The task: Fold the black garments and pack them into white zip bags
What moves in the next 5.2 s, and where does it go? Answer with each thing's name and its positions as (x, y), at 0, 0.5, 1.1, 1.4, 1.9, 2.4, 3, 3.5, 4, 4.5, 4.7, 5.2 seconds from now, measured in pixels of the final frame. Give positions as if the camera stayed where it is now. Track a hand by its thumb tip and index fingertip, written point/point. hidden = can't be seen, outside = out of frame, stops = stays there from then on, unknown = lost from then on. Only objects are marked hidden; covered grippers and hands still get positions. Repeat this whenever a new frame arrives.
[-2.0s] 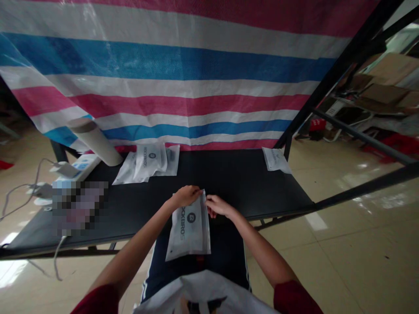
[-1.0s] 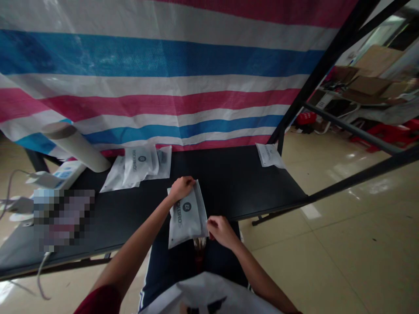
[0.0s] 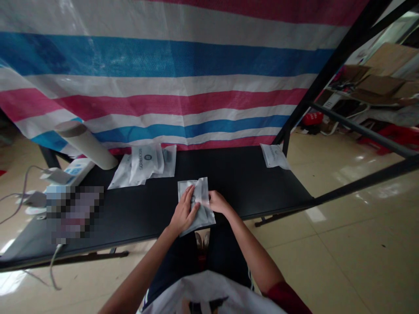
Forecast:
white zip bag: (196, 204) (199, 206) (194, 227) stops
black garment: hidden (223, 195) (203, 200) (199, 199) (198, 197) (198, 190) (197, 199) (185, 196) (192, 201) stops
left hand: (198, 204)/(195, 187) (207, 212)/(204, 191) (195, 208)/(184, 189) (179, 200)/(171, 189) (178, 203)/(180, 190) (175, 205)/(172, 204) (179, 203)/(176, 190) (173, 210)/(164, 198) (164, 208)/(160, 201) (147, 200)/(146, 201) stops
right hand: (198, 203)/(200, 201) (219, 196)/(219, 190) (211, 194)/(210, 193) (218, 195)/(218, 191) (214, 199)/(217, 198) (222, 191)/(221, 190) (211, 201)/(212, 188) (209, 206)/(211, 192) (228, 194)/(229, 186) (261, 182)/(263, 178) (254, 182)/(261, 177) (252, 182)/(261, 177)

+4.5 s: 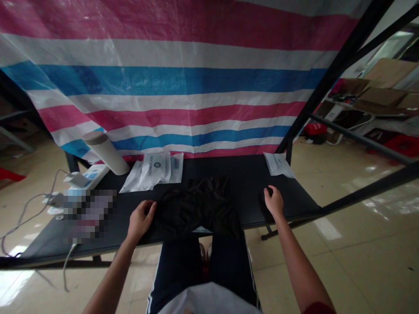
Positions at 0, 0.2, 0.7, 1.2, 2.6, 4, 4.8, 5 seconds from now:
black garment: (196, 206) (196, 206) (196, 206) (196, 206) (196, 206) (204, 212) (205, 201) (205, 200)
left hand: (156, 204)/(155, 205) (156, 204)/(155, 204) (157, 205)/(155, 205) (157, 205)/(155, 205) (158, 205)/(155, 209) (183, 241)/(191, 230) (184, 200)/(178, 200) (186, 202)/(181, 198)
right hand: (265, 189)/(268, 186) (258, 189)/(266, 185) (257, 190)/(265, 185) unknown

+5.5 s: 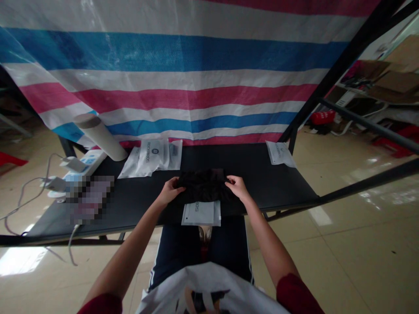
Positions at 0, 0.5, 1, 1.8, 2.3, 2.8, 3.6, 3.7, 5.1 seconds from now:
black garment: (202, 186) (203, 186) (204, 192) (204, 195) (204, 189) (205, 197) (206, 191) (206, 188) (205, 198)
left hand: (187, 188)/(185, 182) (185, 191)/(184, 174) (181, 194)/(184, 196) (185, 196)/(179, 200) (186, 194)/(182, 189) (209, 223)/(204, 205) (203, 213)/(202, 199) (200, 206)/(201, 199) (200, 191)/(203, 194)
right hand: (225, 183)/(224, 179) (224, 183)/(223, 177) (229, 190)/(227, 193) (226, 193)/(228, 189) (225, 186)/(225, 183) (203, 174)/(203, 168) (206, 209)/(205, 203) (205, 203)/(206, 198) (205, 204)/(204, 194)

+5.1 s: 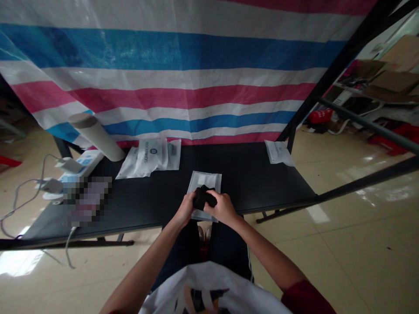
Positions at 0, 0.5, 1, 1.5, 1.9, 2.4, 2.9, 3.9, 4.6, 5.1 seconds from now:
black garment: (204, 198) (214, 195) (229, 191) (217, 195) (223, 182) (215, 198) (217, 198) hidden hidden hidden
left hand: (199, 192)/(202, 194) (218, 202)/(212, 187) (214, 199)/(212, 203) (208, 189)/(205, 196) (214, 195)/(211, 203) (203, 189)/(200, 198) (206, 191)/(204, 199) (219, 199)/(216, 198) (212, 202)/(213, 187) (218, 222)/(218, 211)
right hand: (205, 204)/(203, 194) (214, 205)/(215, 193) (233, 188)/(224, 185) (217, 195)/(213, 191) (224, 178)/(216, 182) (218, 194)/(215, 197) (218, 196)/(217, 196) unknown

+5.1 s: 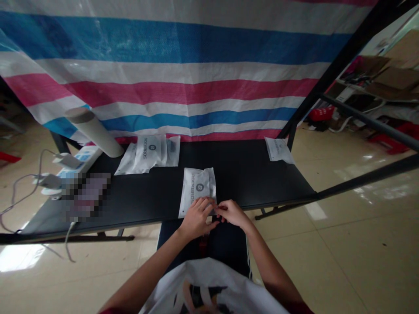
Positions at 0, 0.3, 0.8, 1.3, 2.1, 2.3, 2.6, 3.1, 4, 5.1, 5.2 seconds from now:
white zip bag: (198, 192) (198, 192) (202, 203) (175, 201) (127, 201) stops
white zip bag: (279, 150) (279, 150) (279, 150) (279, 150) (279, 150) (279, 150) (279, 149) (238, 161) (199, 186) (195, 185) (196, 186)
left hand: (217, 219)/(217, 207) (212, 210)/(215, 211) (213, 227)/(217, 230) (174, 225)/(185, 212) (153, 218)/(144, 205) (153, 217)/(146, 205) (158, 223)/(161, 216) (177, 218)/(182, 213) (206, 164)/(204, 168) (204, 161)/(204, 163) (204, 161)/(203, 160)
right hand: (213, 209)/(216, 215) (215, 203)/(217, 209) (214, 179)/(215, 184) (195, 187)/(196, 191) (266, 169)/(277, 162) (267, 162)/(279, 155) (273, 160)/(275, 158) (235, 180)/(233, 178) (189, 210)/(192, 214) (209, 204)/(208, 210) (210, 204)/(211, 201)

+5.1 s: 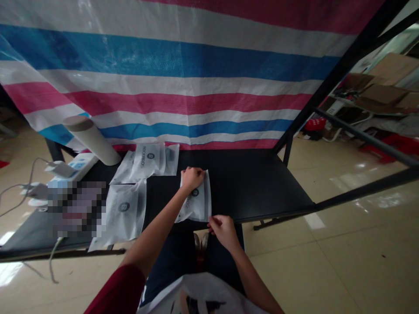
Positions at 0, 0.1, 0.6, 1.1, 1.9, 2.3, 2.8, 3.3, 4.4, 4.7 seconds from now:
white zip bag: (195, 197) (196, 198) (198, 202) (199, 202) (202, 204) (202, 206) (202, 206) (202, 206) hidden hidden
black garment: hidden hidden hidden hidden (220, 195) (212, 196) (201, 195) (203, 192) (206, 195) (195, 196)
left hand: (204, 171)/(204, 173) (204, 171)/(203, 169) (194, 198)/(194, 185) (198, 202)/(196, 186) (204, 199)/(203, 188) (194, 203)/(187, 186) (187, 198)/(177, 184) (183, 201)/(185, 188) (190, 195)/(188, 184) (162, 196)/(160, 189)
right hand: (209, 217)/(208, 223) (209, 216)/(210, 213) (213, 202)/(212, 198) (203, 201)/(206, 200) (225, 190)/(225, 193) (221, 189)/(219, 193) (221, 192)/(220, 192) (224, 200)/(222, 186) (218, 194)/(219, 187) (223, 192)/(223, 185)

